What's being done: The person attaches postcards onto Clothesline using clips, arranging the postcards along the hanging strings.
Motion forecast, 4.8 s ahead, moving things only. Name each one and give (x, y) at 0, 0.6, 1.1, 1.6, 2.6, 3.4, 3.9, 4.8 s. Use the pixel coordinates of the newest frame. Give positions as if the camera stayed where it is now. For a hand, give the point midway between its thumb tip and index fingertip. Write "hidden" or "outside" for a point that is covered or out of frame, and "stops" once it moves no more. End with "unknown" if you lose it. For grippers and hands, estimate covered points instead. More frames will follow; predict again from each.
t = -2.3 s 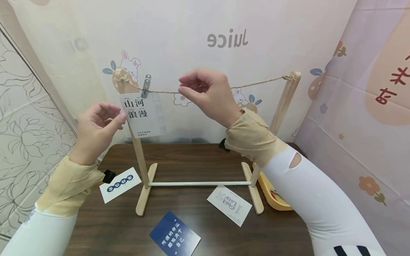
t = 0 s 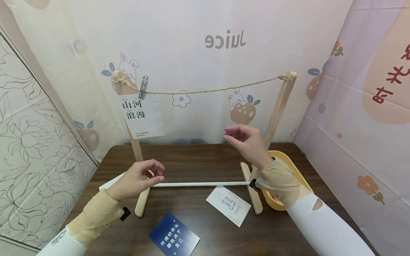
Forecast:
dark blue postcard with white text: (174, 236) (174, 236) (174, 236) (174, 236) (175, 236) (181, 225) stops
left hand: (169, 176) (176, 190) (179, 201) (181, 212) (181, 228) (183, 215) (180, 217) (180, 219)
right hand: (231, 135) (237, 146) (241, 152) (245, 156) (252, 163) (262, 165) (271, 165) (278, 155)

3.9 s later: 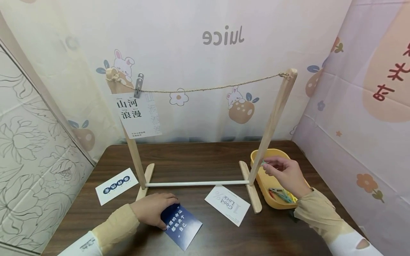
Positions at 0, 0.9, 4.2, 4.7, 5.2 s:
dark blue postcard with white text: (180, 225) (180, 225) (176, 222) (175, 226) (175, 213)
right hand: (271, 164) (277, 154) unknown

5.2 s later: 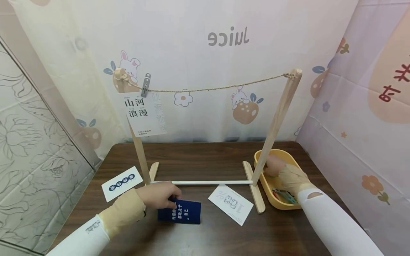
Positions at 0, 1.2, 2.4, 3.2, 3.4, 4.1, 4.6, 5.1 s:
dark blue postcard with white text: (179, 211) (184, 169) (182, 153) (184, 146) (183, 145) (183, 143) (182, 140) (182, 138)
turquoise plastic clip: hidden hidden (277, 154) (279, 151) (279, 150) (279, 149) (280, 146) (278, 143)
left hand: (181, 208) (181, 172) (178, 157) (179, 151) (179, 150) (179, 148) (179, 146) (181, 143)
right hand: (272, 170) (277, 166) (281, 157) (283, 154) (283, 153) (285, 151) (285, 149) (284, 147)

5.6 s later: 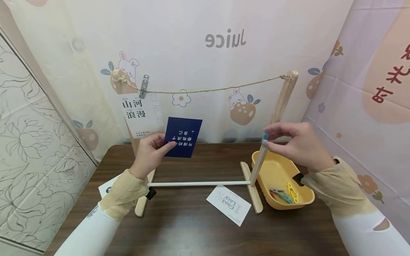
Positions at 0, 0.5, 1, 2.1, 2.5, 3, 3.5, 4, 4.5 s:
dark blue postcard with white text: (182, 137) (182, 135) (181, 131) (180, 125) (180, 124) stops
turquoise plastic clip: (266, 137) (254, 132) (243, 125) (220, 102) (212, 94) (200, 91) (188, 90) (183, 92) (183, 93)
left hand: (180, 143) (180, 140) (179, 137) (179, 130) (180, 129) (180, 127) stops
right hand: (271, 141) (261, 133) (251, 126) (231, 100) (222, 94) (208, 92) (197, 85) (191, 85) (190, 86)

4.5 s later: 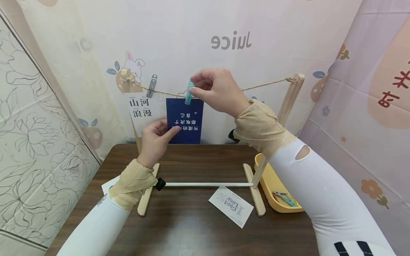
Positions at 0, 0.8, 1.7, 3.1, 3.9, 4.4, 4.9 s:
left hand: (185, 125) (184, 129) (176, 135) (165, 147) (161, 152) (156, 154) (152, 156)
right hand: (196, 86) (207, 84) (229, 104) (244, 132) (249, 143) (252, 149) (258, 153)

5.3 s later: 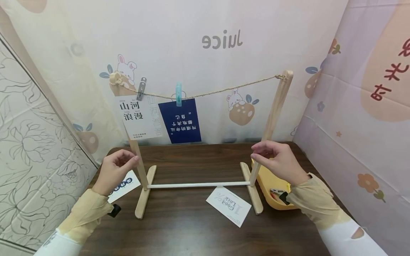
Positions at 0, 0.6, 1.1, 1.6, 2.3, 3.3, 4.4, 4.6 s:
left hand: (142, 160) (136, 165) (134, 166) (136, 168) (134, 169) (128, 179) (126, 187) (126, 189)
right hand: (259, 154) (270, 155) (277, 155) (278, 159) (279, 167) (281, 180) (284, 191) (284, 190)

